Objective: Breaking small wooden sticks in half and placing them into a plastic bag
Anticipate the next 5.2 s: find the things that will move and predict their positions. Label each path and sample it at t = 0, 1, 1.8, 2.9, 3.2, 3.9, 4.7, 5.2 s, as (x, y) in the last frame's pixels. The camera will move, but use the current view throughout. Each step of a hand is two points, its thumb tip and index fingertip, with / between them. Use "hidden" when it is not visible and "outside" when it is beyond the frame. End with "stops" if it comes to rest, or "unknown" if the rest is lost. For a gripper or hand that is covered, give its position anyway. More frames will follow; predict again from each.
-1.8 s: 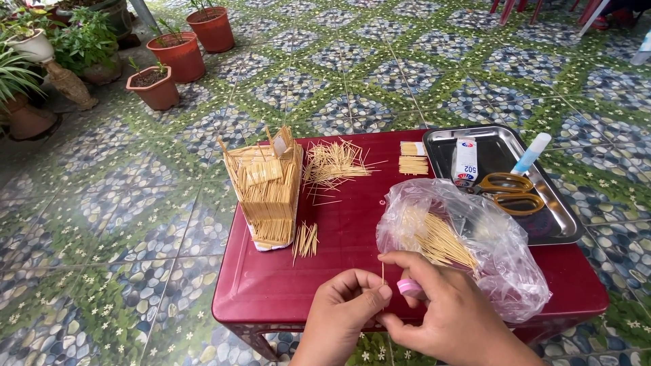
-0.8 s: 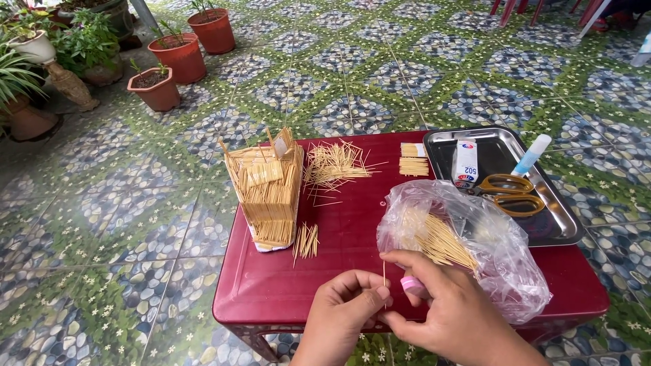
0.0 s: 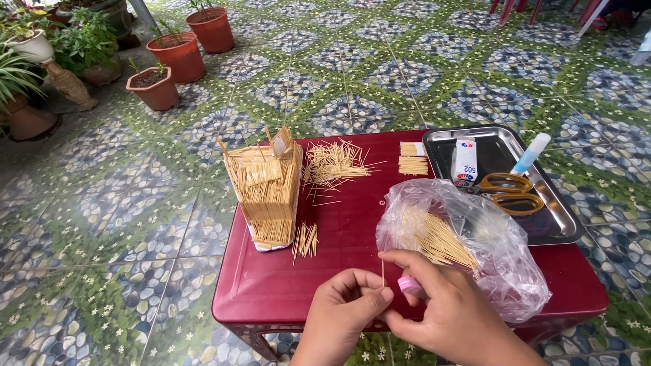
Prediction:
thin wooden stick: (384, 285) (383, 284) (385, 284) (382, 285) (383, 285) (368, 274) (382, 287) (388, 289)
left hand: (390, 292)/(385, 288) (384, 285)/(385, 291) (388, 294)/(385, 290) (377, 292)/(377, 303) (376, 295)/(377, 303) (360, 270)/(361, 279) (387, 290)/(385, 297) (394, 294)/(389, 302)
right hand: (390, 313)/(380, 258) (386, 313)/(379, 257) (390, 313)/(381, 256) (390, 313)/(379, 261) (388, 310)/(380, 261) (391, 301)/(382, 279) (389, 320)/(381, 263) (397, 281)/(417, 311)

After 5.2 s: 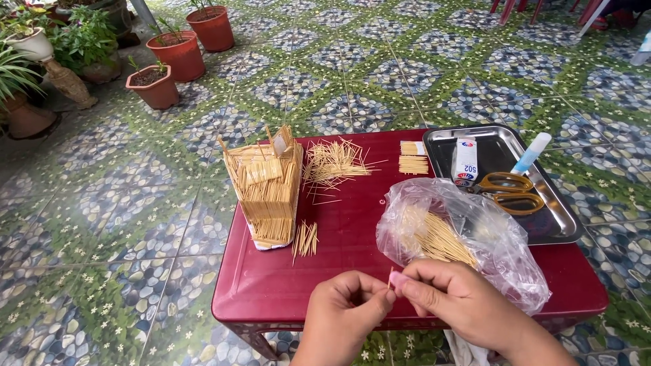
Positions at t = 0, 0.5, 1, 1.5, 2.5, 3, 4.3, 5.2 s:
small pink tool: (401, 281) (408, 267) (407, 285) (409, 285) (412, 277) (420, 267) (462, 258) (460, 253)
left hand: (394, 292)/(389, 300) (390, 295)/(387, 306) (389, 291)/(389, 308) (383, 289)/(389, 295) (300, 244)/(298, 239) (319, 243)/(313, 237) (351, 265)/(361, 259) (351, 264)/(362, 260)
right hand: (397, 280)/(418, 310) (399, 270)/(402, 295) (389, 285)/(391, 304) (383, 326)/(377, 263) (389, 307)/(387, 253) (403, 288)/(398, 252) (460, 266)/(466, 272) (464, 259)/(472, 266)

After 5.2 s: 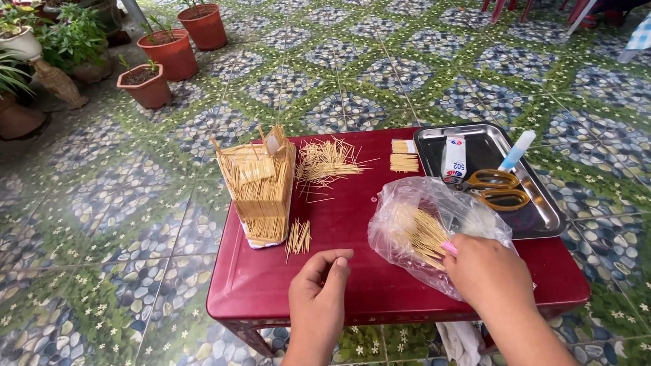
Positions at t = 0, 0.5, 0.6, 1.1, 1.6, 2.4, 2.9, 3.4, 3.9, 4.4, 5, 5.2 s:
small pink tool: (449, 248) (455, 243) (455, 245) (457, 243) (459, 244) (457, 243) (445, 252) (428, 261) (398, 277) (399, 266) (396, 274) (406, 261)
left hand: (343, 261)/(353, 256) (342, 260)/(353, 255) (342, 260)/(353, 256) (344, 260)/(355, 256) (347, 262)/(357, 257) (357, 269)/(367, 265) (368, 273)/(375, 267) (366, 269)/(373, 265) (379, 274)/(379, 275) (374, 277)/(374, 269) (384, 285)/(384, 286) (383, 284)/(383, 287)
right hand: (452, 254)/(461, 261) (450, 249)/(455, 253) (448, 250)/(456, 257) (451, 242)/(463, 258) (455, 244)/(468, 261) (450, 238)/(464, 265) (433, 252)/(445, 270) (408, 261)/(408, 275) (383, 281)/(397, 292) (388, 272)/(376, 258) (386, 278)/(381, 282) (392, 262)/(393, 274)

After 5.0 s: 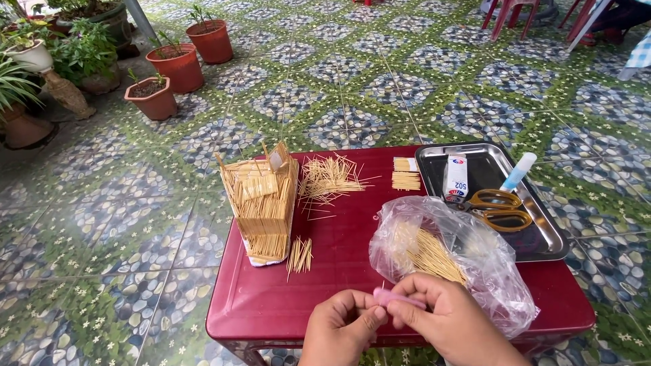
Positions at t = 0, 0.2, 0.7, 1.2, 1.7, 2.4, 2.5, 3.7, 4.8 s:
small pink tool: (397, 299) (406, 286) (397, 298) (414, 280) (398, 303) (403, 308) (403, 288) (407, 310) (407, 310)
left hand: (384, 309)/(384, 311) (383, 308)/(383, 312) (382, 309)/(386, 318) (377, 307)/(381, 318) (373, 300)/(368, 308) (388, 316)/(387, 325) (385, 314)/(385, 323) (382, 310)/(386, 317) (378, 311)/(379, 319)
right hand: (386, 303)/(381, 307) (392, 287)/(394, 299) (382, 301)/(381, 310) (403, 282)/(395, 285) (383, 303)/(388, 313) (386, 302)/(390, 316) (391, 288)/(394, 305) (389, 340)/(375, 279) (389, 342)/(380, 290)

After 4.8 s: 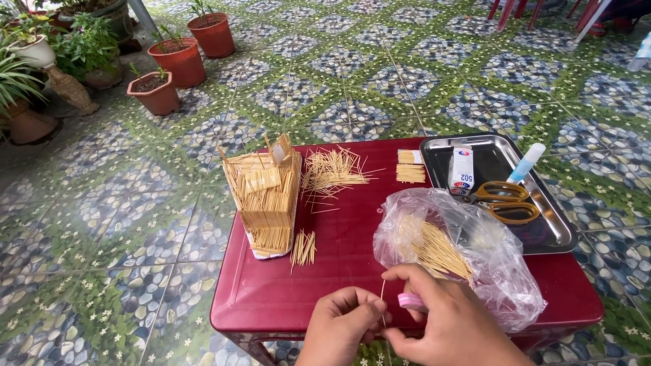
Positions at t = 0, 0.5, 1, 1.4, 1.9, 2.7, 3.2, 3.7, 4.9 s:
small pink tool: (411, 302) (406, 302) (405, 302) (420, 285) (373, 209) (456, 266) (458, 264) (438, 273) (402, 283)
thin wooden stick: (382, 303) (383, 304) (381, 303) (391, 302) (349, 236) hidden hidden hidden hidden
left hand: (381, 303)/(383, 311) (383, 303)/(383, 313) (382, 303)/(382, 312) (389, 311)/(385, 321) (360, 292)/(359, 275) (371, 299)/(378, 288) (371, 299)/(380, 292) (377, 292)/(381, 287) (385, 297)/(381, 300)
right hand: (393, 333)/(384, 282) (392, 334)/(380, 282) (388, 333)/(377, 279) (393, 290)/(393, 303) (352, 214)/(353, 223) (447, 265)/(456, 283) (455, 260)/(465, 276) (409, 275)/(405, 285) (393, 282)/(390, 294)

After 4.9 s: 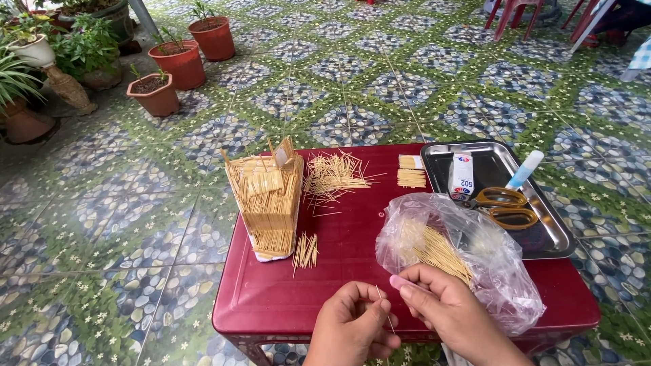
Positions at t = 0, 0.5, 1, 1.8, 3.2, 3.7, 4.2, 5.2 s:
small pink tool: (406, 286) (407, 304) (406, 299) (415, 281) (412, 279) (407, 305) (411, 278) (409, 309)
left hand: (389, 300)/(384, 303) (397, 310)/(392, 316) (394, 310)/(393, 323) (390, 309)/(392, 319) (394, 318)/(389, 326) (390, 310)/(390, 322) (383, 312)/(394, 322) (385, 306)/(388, 314)
right hand: (397, 285)/(394, 297) (392, 304)/(401, 315) (391, 298)/(400, 311) (405, 284)/(408, 296) (407, 281)/(413, 294) (393, 303)/(400, 316) (402, 280)/(399, 290) (394, 337)/(385, 283)

